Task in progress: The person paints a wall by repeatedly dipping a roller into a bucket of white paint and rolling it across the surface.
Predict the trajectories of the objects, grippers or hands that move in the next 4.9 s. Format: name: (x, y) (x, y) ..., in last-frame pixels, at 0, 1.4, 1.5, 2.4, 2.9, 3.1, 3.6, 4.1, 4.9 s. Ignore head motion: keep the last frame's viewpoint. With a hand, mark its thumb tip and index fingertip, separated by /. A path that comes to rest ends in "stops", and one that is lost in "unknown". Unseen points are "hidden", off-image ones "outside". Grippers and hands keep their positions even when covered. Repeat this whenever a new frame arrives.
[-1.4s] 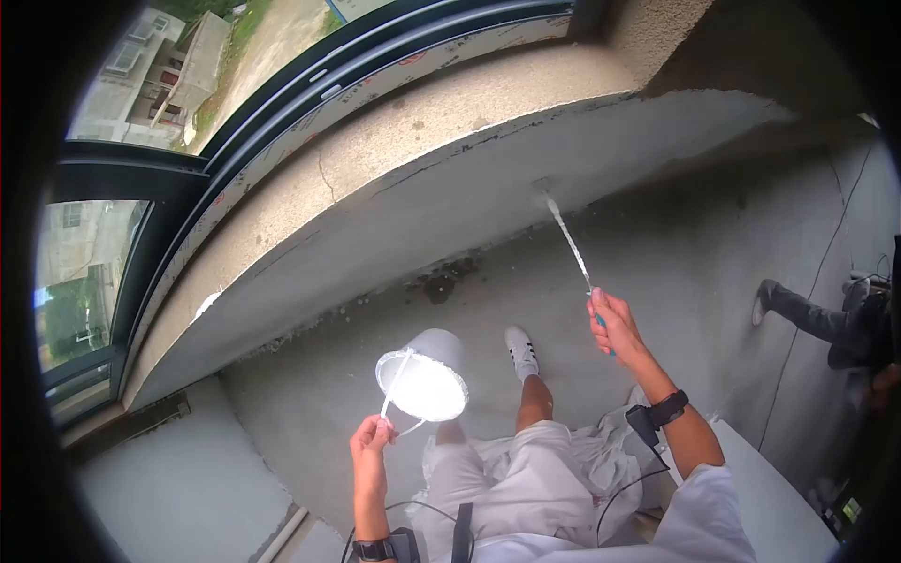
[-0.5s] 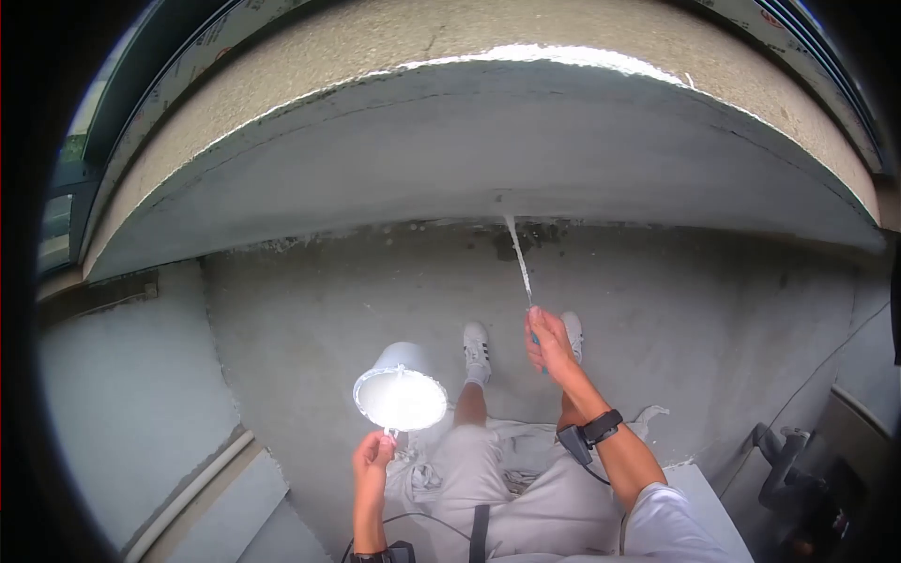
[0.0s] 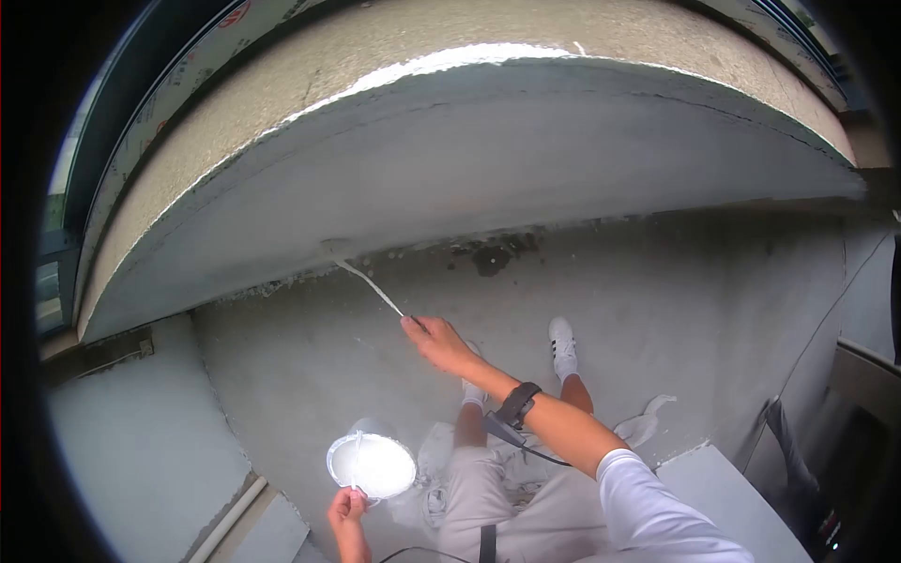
white paint bucket: (372, 462) (431, 403) (413, 414) (364, 467) (328, 511) (366, 499) (419, 435) (362, 425) (476, 377)
small paint roller with blue handle: (387, 301) (458, 272) (425, 282) (613, 292) (798, 214) (756, 196) (485, 263) (439, 277) (567, 246)
left hand: (356, 492)/(365, 496) (434, 435)/(440, 438) (412, 446)/(419, 448) (323, 509)/(333, 519) (281, 548)/(293, 557) (328, 537)/(341, 544) (394, 473)/(399, 478) (348, 442)/(353, 447) (455, 413)/(460, 417)
right hand: (404, 320)/(419, 342) (475, 297)/(481, 317) (438, 303)/(445, 321) (630, 348)/(620, 391) (794, 254)/(750, 292) (747, 216)/(706, 243) (476, 301)/(454, 337) (432, 294)/(414, 312) (561, 254)/(558, 264)

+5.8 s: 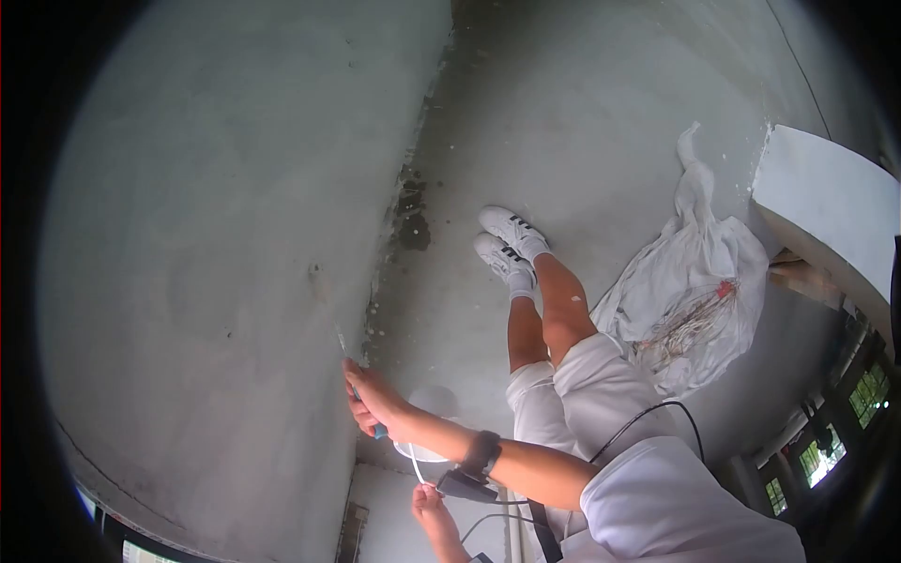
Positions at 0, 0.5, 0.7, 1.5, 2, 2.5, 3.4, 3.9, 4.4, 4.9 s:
white paint bucket: (427, 426) (430, 410) (418, 394) (530, 211) (541, 206) (532, 212) (527, 208) (527, 206) (536, 202) (539, 195)
small paint roller with blue handle: (342, 343) (321, 374) (359, 256) (530, 112) (669, 194) (650, 193) (652, 192) (658, 194) (654, 187) (672, 149)
left hand: (427, 485)/(436, 489) (415, 464)/(423, 463) (424, 439)/(435, 442) (523, 244)/(529, 245) (533, 236)/(540, 239) (523, 242)/(530, 246) (520, 241)/(526, 244) (520, 241)/(527, 247) (526, 237)/(532, 241) (529, 230)/(536, 235)
right hand: (345, 358)/(354, 392) (334, 396)/(349, 431) (358, 264)/(362, 297) (567, 161)/(580, 167) (669, 232)/(682, 239) (664, 235)/(669, 240) (657, 235)/(663, 239) (657, 233)/(662, 237) (657, 224)/(662, 232) (686, 190)/(691, 195)

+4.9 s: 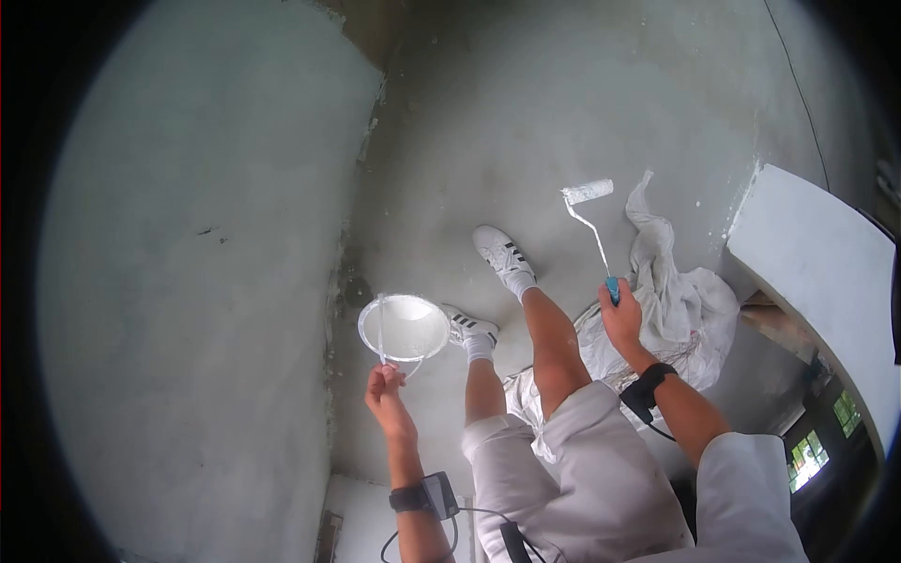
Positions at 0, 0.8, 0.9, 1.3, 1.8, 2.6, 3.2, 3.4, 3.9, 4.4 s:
white paint bucket: (404, 327) outside hidden hidden hidden outside outside outside hidden hidden
small paint roller with blue handle: (595, 235) (790, 426) (830, 510) hidden hidden hidden hidden hidden hidden hidden
left hand: (389, 367)/(396, 372) outside unknown
right hand: (605, 288)/(612, 293) (777, 493)/(772, 467) (801, 537)/(804, 508) (852, 487)/(855, 459) unknown

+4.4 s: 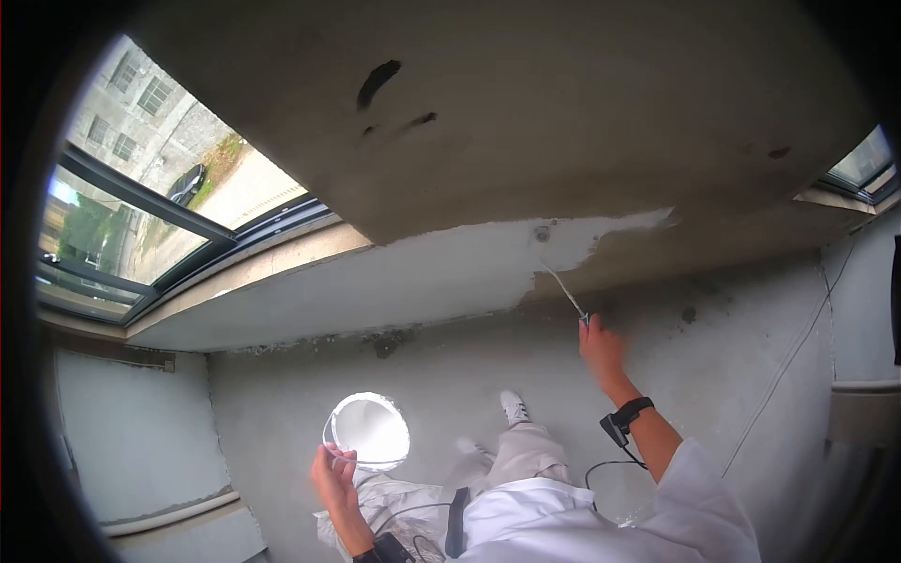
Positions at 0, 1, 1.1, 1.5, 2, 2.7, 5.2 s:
white paint bucket: (369, 431) hidden hidden hidden hidden (393, 457) (400, 445)
small paint roller with blue handle: (563, 287) hidden hidden hidden hidden (580, 396) (559, 303)

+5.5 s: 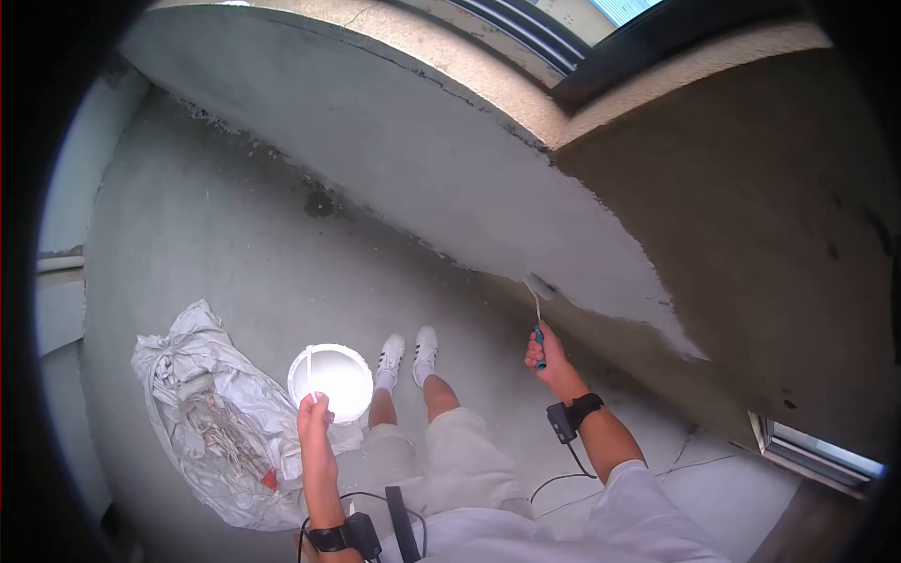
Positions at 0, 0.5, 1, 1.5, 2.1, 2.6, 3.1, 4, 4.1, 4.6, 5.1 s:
white paint bucket: (331, 384) (342, 335) (382, 325) (372, 334) (369, 334) (383, 334) (405, 320) (440, 321) stops
small paint roller with blue handle: (539, 310) (473, 290) (465, 288) (524, 315) (476, 295) (459, 291) (469, 323) (470, 355) (465, 352) (455, 341) (449, 332)
left hand: (322, 399)/(322, 402) (338, 353)/(342, 358) (382, 343)/(384, 347) (377, 354)/(377, 357) (375, 352)/(376, 356) (397, 356)/(393, 351) (418, 334)/(416, 332) (421, 318)/(417, 317) stops
right hand: (540, 323)/(535, 338) (471, 298)/(474, 306) (462, 295)/(464, 302) (537, 331)/(526, 345) (485, 303)/(480, 315) (462, 293)/(460, 301) (471, 340)/(466, 351) (471, 382)/(476, 381) (470, 380)/(475, 377) (466, 367)/(468, 358) (462, 353)/(462, 344)

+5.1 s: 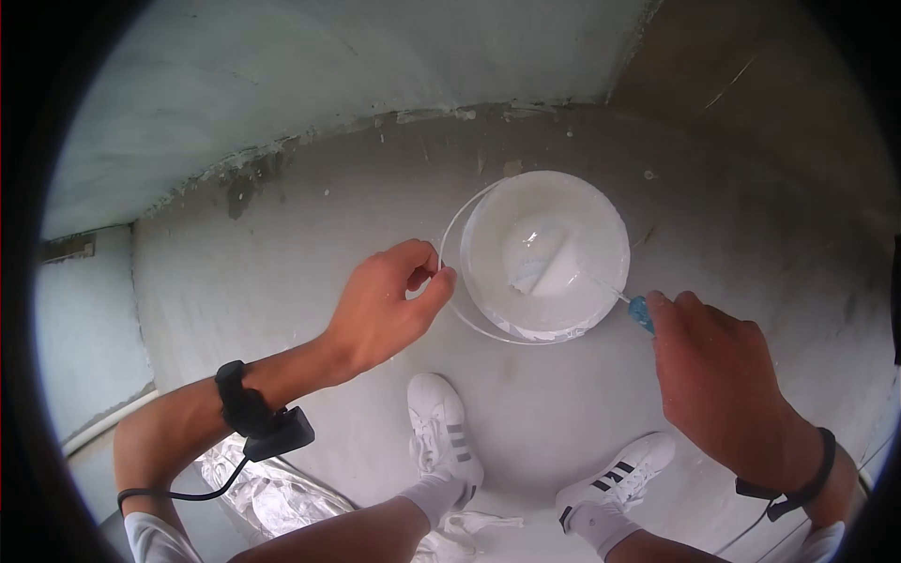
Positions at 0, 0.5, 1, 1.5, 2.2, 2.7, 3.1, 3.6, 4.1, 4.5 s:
white paint bucket: (543, 256) (553, 287) (552, 281) (555, 278) (502, 296) (438, 259) (444, 243) (445, 243) stops
small paint roller with blue handle: (598, 281) (587, 305) (582, 303) (584, 301) (595, 332) (566, 286) (565, 279) (569, 276) (552, 280) (556, 275)
left hand: (445, 276)/(426, 285) (485, 262)/(476, 294) (498, 265)/(485, 299) (482, 265)/(476, 293) (429, 227)/(425, 248) (368, 191)/(371, 204) (348, 202)/(346, 208) (350, 200)/(351, 209) (352, 194)/(354, 205) (357, 188)/(357, 204)
right hand: (679, 352)/(671, 315) (657, 357)/(651, 339) (649, 347)/(642, 320) (612, 366)/(621, 330) (673, 415)/(673, 380) (649, 401)/(654, 372) (633, 374)/(641, 351) (624, 354)/(638, 352) (612, 349)/(626, 343) (613, 356)/(626, 352)

